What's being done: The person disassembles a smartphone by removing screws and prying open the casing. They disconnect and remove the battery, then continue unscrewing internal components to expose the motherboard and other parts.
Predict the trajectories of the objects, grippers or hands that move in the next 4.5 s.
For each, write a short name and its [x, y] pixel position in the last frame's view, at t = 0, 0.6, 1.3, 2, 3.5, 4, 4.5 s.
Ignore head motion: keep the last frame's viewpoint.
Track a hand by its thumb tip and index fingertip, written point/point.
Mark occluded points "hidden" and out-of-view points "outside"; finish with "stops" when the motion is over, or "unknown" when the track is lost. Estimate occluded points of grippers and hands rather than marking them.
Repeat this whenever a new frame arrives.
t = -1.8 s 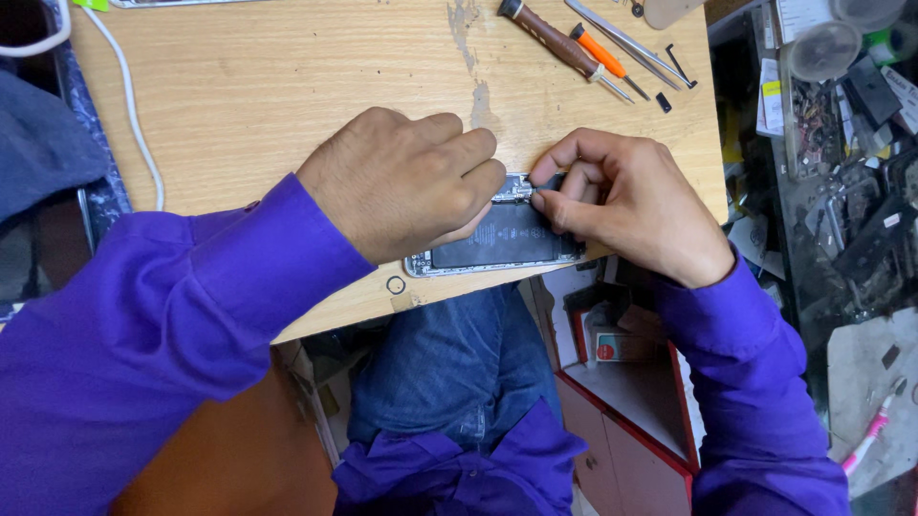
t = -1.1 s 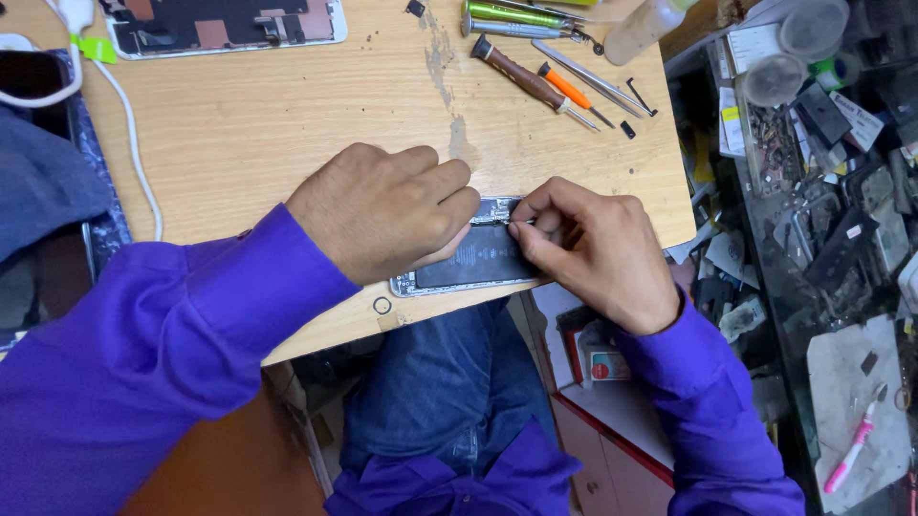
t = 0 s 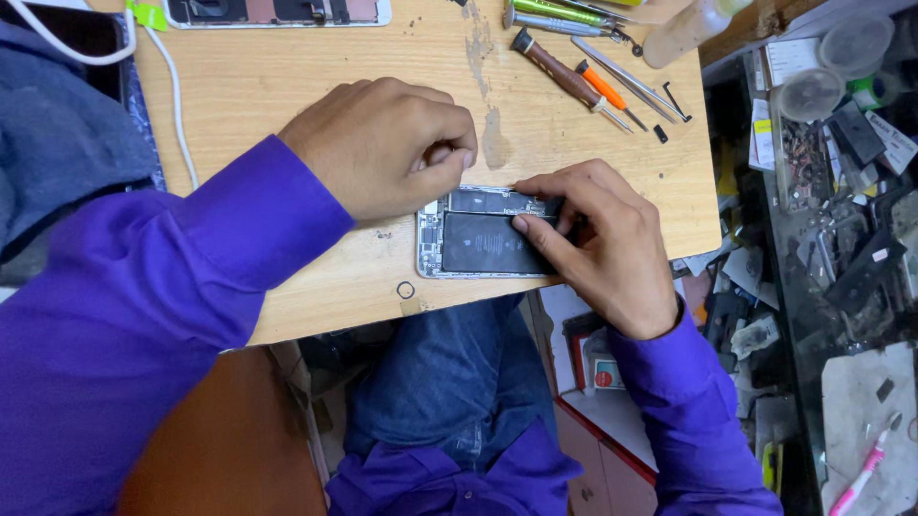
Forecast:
opened phone housing: [502, 234] [502, 231] [499, 233] [495, 231] [512, 220] [512, 220] [503, 213]
left hand: [455, 162]/[455, 158] [437, 215]/[450, 181] [433, 244]/[457, 182] [446, 224]/[453, 178] unknown
right hand: [518, 227]/[524, 188] [518, 221]/[526, 184] [520, 221]/[530, 184] [526, 222]/[542, 187] outside unknown

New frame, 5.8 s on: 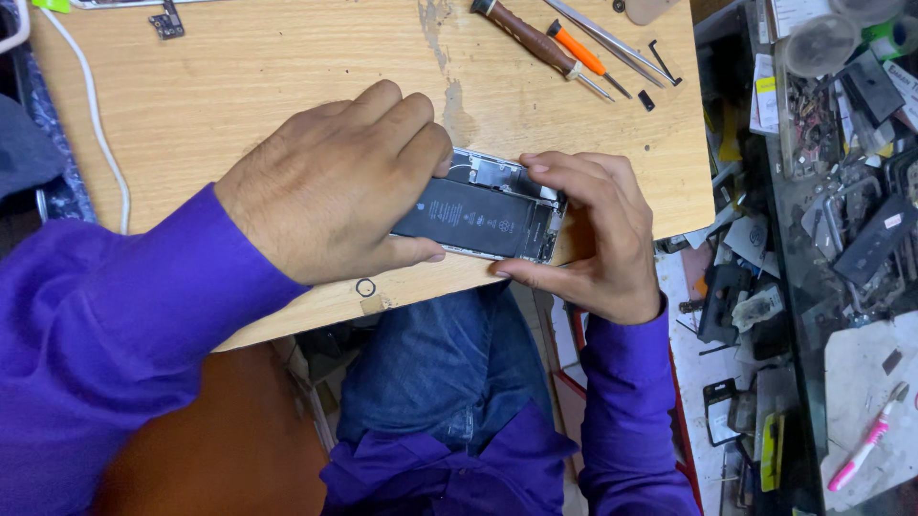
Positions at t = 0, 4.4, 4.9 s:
opened phone housing: [473, 205] [425, 177] [419, 168]
right hand: [489, 271]/[535, 169] [825, 277]/[831, 270] unknown

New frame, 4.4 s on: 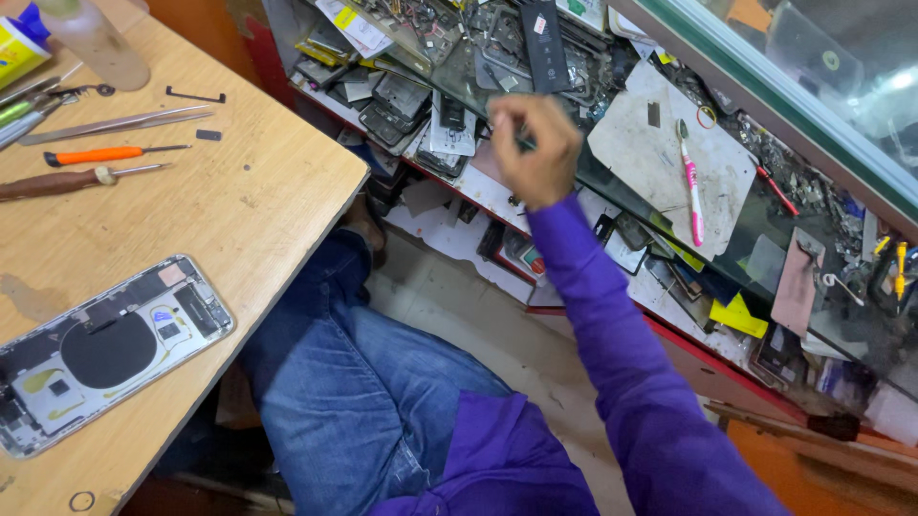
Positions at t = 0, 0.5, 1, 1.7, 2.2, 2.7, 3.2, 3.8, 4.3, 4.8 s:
opened phone housing: [108, 353] [118, 343] [116, 339] [133, 336] [108, 329] [90, 337] [123, 332] [154, 327] stops
silver precision screwdriver: [20, 129] [20, 129] [20, 129] [20, 129] [20, 129] [20, 129] [20, 129] [20, 129] outside [175, 89]

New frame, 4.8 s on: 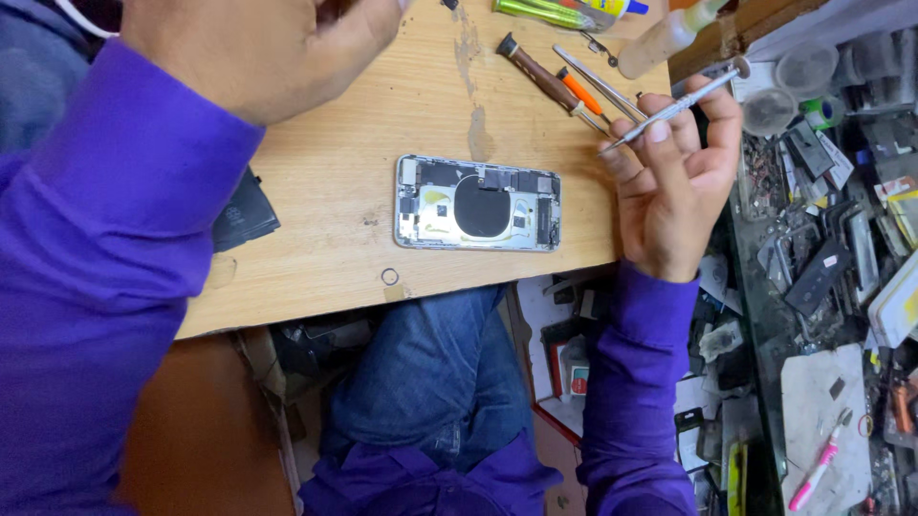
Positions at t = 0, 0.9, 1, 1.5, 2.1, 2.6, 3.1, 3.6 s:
silver precision screwdriver: [674, 107] [593, 135] [593, 135] [569, 147] [553, 157] [562, 138] stops
left hand: [372, 43]/[344, 42] [390, 194]/[357, 147] [389, 196]/[356, 148] [389, 197]/[357, 147] stops
right hand: [659, 124]/[701, 90] [559, 159]/[658, 84] [559, 158]/[658, 84] [548, 160]/[610, 105] [564, 147]/[599, 107] [567, 136]/[603, 97] [576, 139]/[616, 90] [565, 149]/[619, 85]

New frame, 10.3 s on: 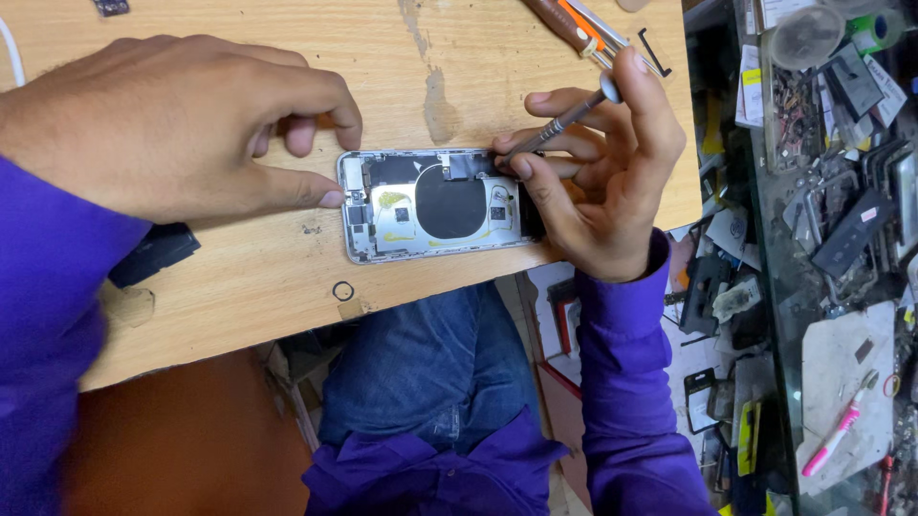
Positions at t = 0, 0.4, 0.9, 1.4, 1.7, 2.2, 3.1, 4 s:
silver precision screwdriver: [556, 125] [521, 161] [540, 147] [536, 150] [634, 105] hidden hidden [634, 103]
right hand: [524, 156]/[629, 54] [518, 169]/[578, 120] [551, 140]/[598, 100] [538, 145]/[585, 100] [611, 109]/[738, 66] outside outside [590, 137]/[734, 52]

